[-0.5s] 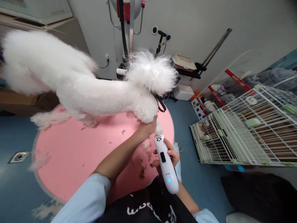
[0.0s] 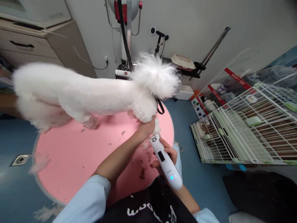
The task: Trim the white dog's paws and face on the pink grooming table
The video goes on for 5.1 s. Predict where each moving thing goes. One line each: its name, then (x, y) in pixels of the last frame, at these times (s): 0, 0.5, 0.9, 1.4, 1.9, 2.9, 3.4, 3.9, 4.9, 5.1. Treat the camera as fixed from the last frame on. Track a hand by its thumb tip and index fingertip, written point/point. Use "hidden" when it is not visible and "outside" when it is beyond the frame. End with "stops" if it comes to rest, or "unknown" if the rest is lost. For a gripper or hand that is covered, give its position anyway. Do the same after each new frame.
white electric pet clipper: (166, 162) (165, 140) (187, 150) (181, 170) (175, 168) (173, 169) (170, 161) (168, 154) (166, 166) (165, 164)
fluffy white dog: (97, 95) (106, 97) (109, 93) (110, 93) (119, 95) (123, 96) (118, 94) (121, 100) (117, 102) (113, 101)
left hand: (154, 112)/(155, 118) (165, 124)/(161, 128) (171, 133)/(170, 138) (173, 129)/(169, 131) (172, 128)/(169, 127) (174, 130)/(171, 131) (174, 130)/(173, 130) (163, 128)/(160, 129) (172, 132)/(168, 135) (171, 132)/(167, 135)
right hand: (155, 167)/(165, 152) (152, 140)/(155, 138) (194, 150)/(181, 143) (168, 158)/(181, 156) (163, 157)/(176, 155) (163, 160)/(175, 158) unknown

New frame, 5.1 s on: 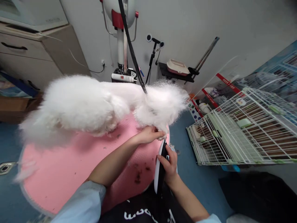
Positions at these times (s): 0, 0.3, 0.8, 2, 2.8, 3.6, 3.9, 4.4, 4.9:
white electric pet clipper: (160, 166) (174, 162) (189, 158) (172, 173) (193, 176) (198, 170) (198, 170) (190, 152) (181, 152)
fluffy white dog: (109, 104) (102, 104) (96, 102) (109, 101) (121, 107) (137, 116) (137, 114) (136, 109) (136, 108)
left hand: (166, 134)/(162, 137) (166, 132)/(161, 134) (168, 135)/(164, 139) (175, 134)/(172, 140) (176, 131)/(174, 134) (167, 135)/(164, 145) (166, 134)/(164, 144) (162, 131)/(162, 142) (160, 130)/(161, 143)
right hand: (161, 158)/(158, 155) (165, 153)/(162, 145) (182, 157)/(182, 148) (164, 164)/(175, 163) (184, 173)/(185, 161) (190, 173)/(191, 161) (188, 172)/(191, 162) (189, 156)/(184, 146) (182, 153)/(175, 147)

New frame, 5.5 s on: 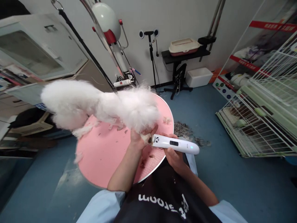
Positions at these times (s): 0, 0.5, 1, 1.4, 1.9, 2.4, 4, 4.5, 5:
white electric pet clipper: (175, 144) (179, 154) (160, 166) (175, 161) (164, 141) (163, 153) (149, 140) (156, 144) (151, 145)
fluffy white dog: (103, 106) (103, 107) (101, 108) (102, 107) (93, 105) (101, 104) hidden hidden (100, 103)
left hand: (141, 120)/(140, 129) (141, 120)/(140, 128) (141, 119)/(142, 125) (149, 118)/(145, 123) (153, 129)/(161, 126) (156, 124)/(159, 126) unknown
right hand: (170, 147)/(170, 137) (166, 155)/(169, 141) (151, 164)/(160, 153) (162, 169)/(160, 158) (151, 144)/(153, 139) (185, 159)/(161, 144) (152, 134)/(159, 128) (155, 133)/(156, 131) (156, 130)/(153, 131)

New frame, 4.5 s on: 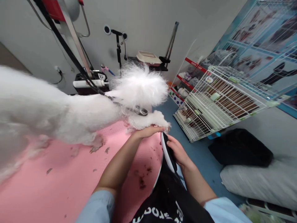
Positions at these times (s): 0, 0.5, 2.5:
white electric pet clipper: (168, 152) (164, 155) (156, 150)
fluffy white dog: hidden (79, 116) (79, 123)
right hand: (165, 142)/(162, 139) (167, 138)/(157, 141) (157, 144)/(157, 135)

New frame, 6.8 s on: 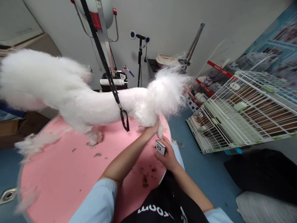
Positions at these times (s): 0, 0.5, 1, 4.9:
white electric pet clipper: (161, 147) (167, 148) (160, 166) (137, 84)
right hand: (155, 153)/(156, 143) (164, 144)/(162, 140) (167, 151)/(161, 149) (130, 83)/(134, 90)

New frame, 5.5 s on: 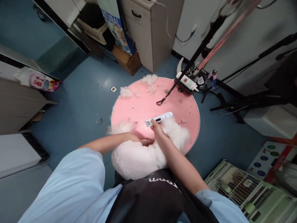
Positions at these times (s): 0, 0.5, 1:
white electric pet clipper: (159, 119) (164, 127) (168, 133)
right hand: (151, 120)/(155, 122) (157, 130)/(161, 130) (162, 132)/(164, 134)

